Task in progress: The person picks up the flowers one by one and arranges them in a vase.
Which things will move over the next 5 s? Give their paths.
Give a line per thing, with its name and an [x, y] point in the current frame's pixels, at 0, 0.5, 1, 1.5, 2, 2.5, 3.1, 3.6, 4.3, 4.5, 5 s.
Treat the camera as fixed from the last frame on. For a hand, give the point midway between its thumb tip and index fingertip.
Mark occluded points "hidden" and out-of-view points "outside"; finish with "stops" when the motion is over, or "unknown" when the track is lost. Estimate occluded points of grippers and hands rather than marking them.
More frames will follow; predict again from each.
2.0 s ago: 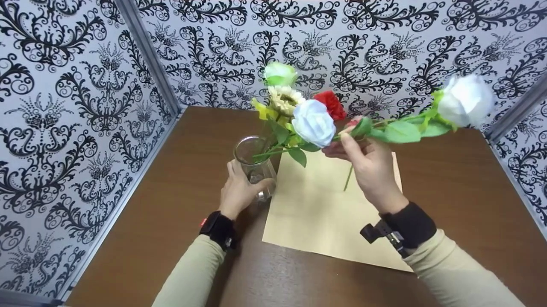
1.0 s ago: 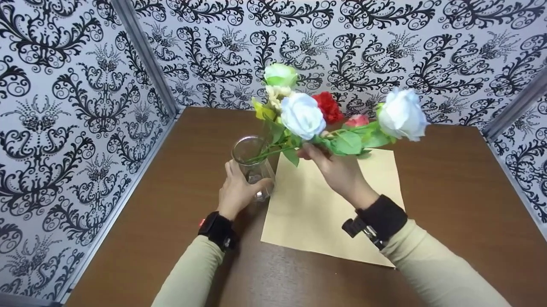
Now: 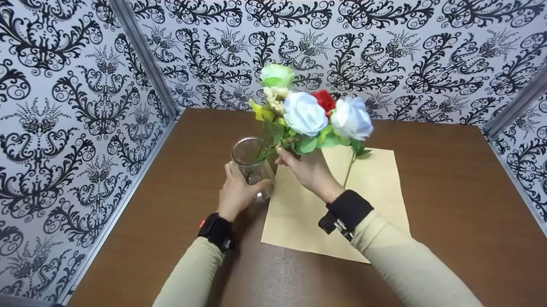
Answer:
white rose with leafy stem: [335, 130] [333, 126] [332, 112] [323, 95] [318, 97] [321, 102] stops
pink rose with leafy stem: [356, 149] [356, 149] [356, 149] [356, 149] [356, 149] [356, 149] [356, 149] [356, 143] [360, 148] [364, 148] [367, 149]
right hand: [279, 152] [278, 155] [280, 145] [280, 140] [279, 140] [310, 156] [355, 172] [352, 183] [357, 191] [357, 192] [362, 189]

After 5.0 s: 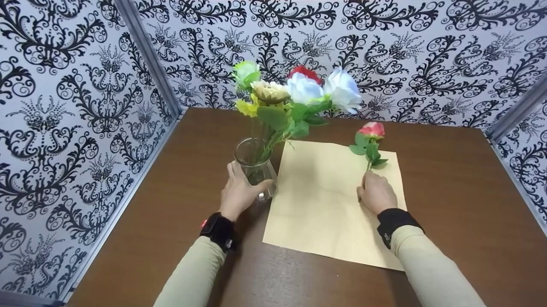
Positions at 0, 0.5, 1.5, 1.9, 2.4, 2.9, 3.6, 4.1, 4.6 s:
pink rose with leafy stem: [370, 150] [365, 148] [342, 173] [338, 184] [340, 187] [339, 186] [343, 183] [354, 171] [373, 152]
right hand: [364, 190] [374, 198] [369, 233] [372, 242] [361, 222] [355, 211] [357, 207] [363, 200] [367, 179]

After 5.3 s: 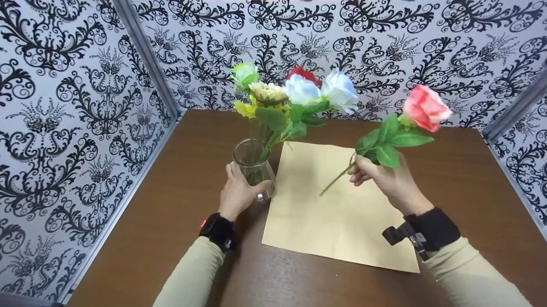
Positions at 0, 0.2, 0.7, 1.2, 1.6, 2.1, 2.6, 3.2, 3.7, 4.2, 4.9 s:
pink rose with leafy stem: [391, 137] [396, 142] [382, 139] [358, 131] [331, 131] [311, 139] [300, 145] [302, 149] [304, 133] stops
right hand: [356, 162] [352, 159] [335, 153] [311, 146] [291, 148] [277, 159] [269, 164] [273, 160] [279, 152] [283, 157] [315, 171]

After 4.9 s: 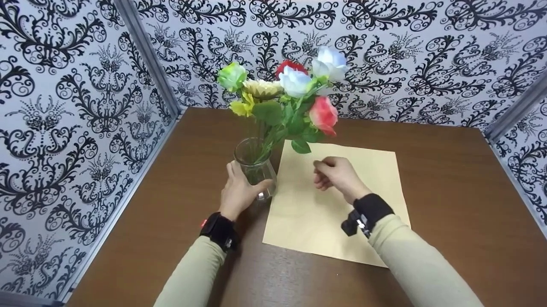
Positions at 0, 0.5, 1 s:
right hand: [316, 170] [346, 172] [375, 178]

